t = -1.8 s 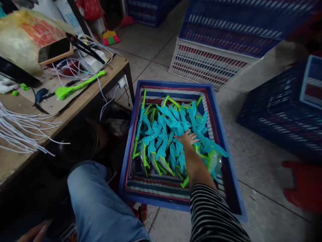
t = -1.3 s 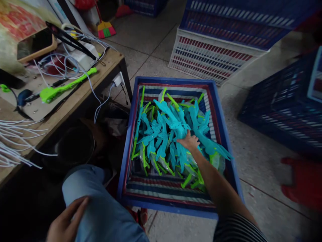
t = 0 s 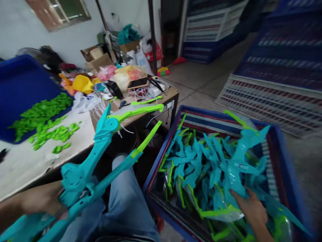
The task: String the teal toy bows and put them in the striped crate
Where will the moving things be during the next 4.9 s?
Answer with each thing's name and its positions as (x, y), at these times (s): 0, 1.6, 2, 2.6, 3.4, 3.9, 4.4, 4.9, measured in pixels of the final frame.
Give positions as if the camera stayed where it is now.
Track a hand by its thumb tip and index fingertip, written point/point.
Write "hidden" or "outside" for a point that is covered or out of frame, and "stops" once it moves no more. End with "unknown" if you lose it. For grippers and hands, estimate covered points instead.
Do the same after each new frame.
teal toy bow with green tips: hidden (96, 150) (88, 147) (18, 156) (75, 190) (75, 183) (85, 179) (87, 178)
teal toy bow with green tips: (74, 179) (73, 222) (77, 220) (48, 238) (79, 219) (88, 208) stops
teal toy bow with green tips: (83, 204) (82, 236) (84, 235) (83, 231) stops
small green plastic cap: hidden hidden hidden hidden (58, 146) (58, 146) (68, 141) (73, 141)
left hand: (77, 192)/(84, 187) (83, 222)/(84, 217) (84, 235)/(97, 209) outside (88, 187)/(83, 174) (86, 193)/(83, 174) (89, 189)/(85, 170) (85, 191)/(85, 169)

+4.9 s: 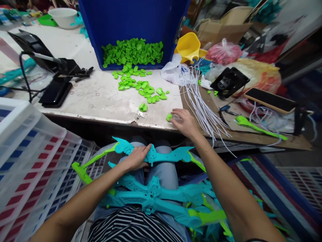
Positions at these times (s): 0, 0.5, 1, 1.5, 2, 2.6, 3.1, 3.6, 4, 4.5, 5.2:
teal toy bow with green tips: (152, 155) (152, 152) (151, 152) (151, 151) (152, 152) (154, 154) (158, 150) (156, 154) (157, 155) (157, 152) (149, 154)
small green plastic cap: (169, 117) (156, 145) (152, 154) (152, 152) (152, 151) (154, 154) hidden hidden hidden hidden (152, 154)
small green plastic cap: hidden hidden hidden hidden hidden (173, 123) (169, 121) (160, 154) (156, 155) (156, 157) hidden
left hand: (146, 165)/(152, 145) (148, 160)/(149, 141) (147, 160)/(152, 146) (148, 160)/(152, 146) (152, 157)/(151, 142) (156, 151)/(155, 144) (157, 156)/(153, 151) (162, 150)/(154, 151) (162, 149)/(154, 151) (158, 156)/(152, 151) (142, 159)/(155, 156)
right hand: (169, 118)/(169, 114) (158, 144)/(155, 140) (151, 153)/(150, 150) (151, 150)/(150, 142) (139, 108)/(140, 103) (170, 123)/(172, 122) (166, 121)/(169, 118) (159, 157)/(157, 150) (156, 159)/(153, 153) (153, 157)/(159, 143) (225, 149)/(223, 150)

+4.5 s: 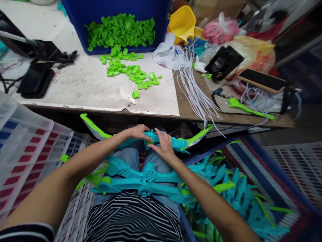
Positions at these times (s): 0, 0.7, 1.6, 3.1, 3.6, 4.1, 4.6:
teal toy bow with green tips: (151, 138) (143, 141) (141, 142) (142, 141) stops
small green plastic cap: hidden (146, 140) (152, 143) (152, 141) (149, 141) (139, 141) hidden
white bowstring: hidden (209, 116) (216, 139) (211, 140) (155, 142) (167, 157) (133, 160)
left hand: (152, 141)/(146, 137) (137, 145)/(149, 142) (205, 171)/(204, 169) (215, 178)/(209, 176) (119, 119)/(115, 127) (134, 128)/(131, 125) (125, 136)/(128, 140)
right hand: (148, 143)/(153, 129) (216, 131)/(215, 132) (221, 171)/(218, 175) (210, 171)/(209, 172) (212, 168)/(222, 154) (155, 149)/(149, 146) (133, 136)/(130, 130)

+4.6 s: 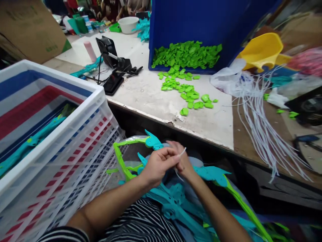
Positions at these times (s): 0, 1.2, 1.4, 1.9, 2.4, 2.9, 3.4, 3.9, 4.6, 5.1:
teal toy bow with green tips: (179, 161) (183, 163) (183, 163) (170, 161) (156, 156) (168, 165) (175, 169) (178, 173) (187, 179) (193, 173)
white bowstring: (181, 178) (177, 161) (178, 161) (159, 157) (142, 121) (164, 160) (179, 169) (188, 173) (194, 181) (231, 185)
left hand: (182, 152)/(177, 156) (144, 118)/(144, 121) (148, 116)/(146, 114) (140, 124)/(138, 123) (135, 129)/(140, 128) (129, 121)/(130, 121) (137, 122)/(135, 124) (136, 126)/(139, 126) (142, 125)/(142, 128) (149, 120)/(153, 116)
right hand: (170, 150)/(168, 143) (172, 155)/(168, 147) (173, 158)/(167, 148) (141, 120)/(141, 121) (159, 90)/(161, 96) (133, 129)/(133, 130) (135, 124)/(132, 119) (137, 124)/(135, 125) (144, 122)/(142, 125) (182, 162)/(182, 152)

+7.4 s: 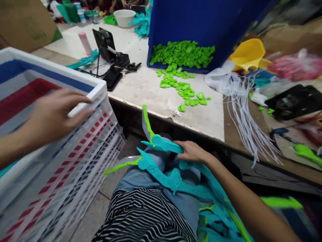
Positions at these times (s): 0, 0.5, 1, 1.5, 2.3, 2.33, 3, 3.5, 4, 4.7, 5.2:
teal toy bow with green tips: (194, 160) (176, 143) (174, 155) (171, 153) (174, 156) (175, 156) (183, 148) (184, 148) (182, 150) (177, 158) (177, 159)
teal toy bow with green tips: (175, 182) (175, 182) (173, 181) (172, 188) stops
small green plastic cap: hidden hidden hidden hidden (201, 126) (202, 129) (185, 156) (182, 150) hidden hidden hidden
small green plastic cap: (182, 108) (182, 108) (182, 108) (182, 108) (182, 108) (182, 108) (182, 108) (182, 108) (182, 108) (190, 115) (197, 124)
left hand: (112, 120)/(112, 116) (171, 154)/(169, 151) (170, 175)/(166, 161) (166, 199)/(166, 182) (175, 151)/(174, 144) (175, 151)/(175, 143) (183, 147)/(180, 144) (185, 151)/(177, 146) (182, 154)/(179, 146) (179, 156)/(180, 146) (183, 152)/(179, 153)
right hand: (178, 155)/(171, 143) (171, 143)/(166, 135) (167, 152)/(167, 142) (166, 162)/(166, 150) (200, 126)/(198, 122) (202, 129)/(200, 126) (186, 160)/(183, 155) (181, 155)/(179, 152) (181, 154)/(184, 141) (186, 115)/(184, 113) (197, 125)/(196, 124)

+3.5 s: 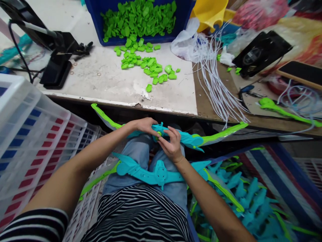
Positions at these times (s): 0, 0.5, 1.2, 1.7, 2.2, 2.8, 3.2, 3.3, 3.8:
teal toy bow with green tips: (160, 132) (160, 134) (158, 142) stops
small green plastic cap: (149, 88) (149, 88) (159, 94) (168, 102) (157, 141) stops
small green plastic cap: hidden hidden hidden (172, 76) (172, 76) (172, 76) (175, 86) (175, 88) (178, 100)
left hand: (160, 135)/(154, 131) (160, 138)/(157, 131) (158, 141)/(158, 130) (161, 135)/(158, 137) (161, 131)/(157, 136) (159, 138)/(157, 136) (160, 139)/(160, 132) (160, 149)/(160, 143) (156, 188)/(159, 159)
right hand: (159, 140)/(157, 137) (159, 138)/(160, 124) (154, 95)/(152, 94) (167, 104)/(166, 103) (157, 145)/(154, 141) (155, 144)/(157, 130) (162, 85)/(160, 82) (160, 81)/(158, 79) (179, 92)/(179, 94)

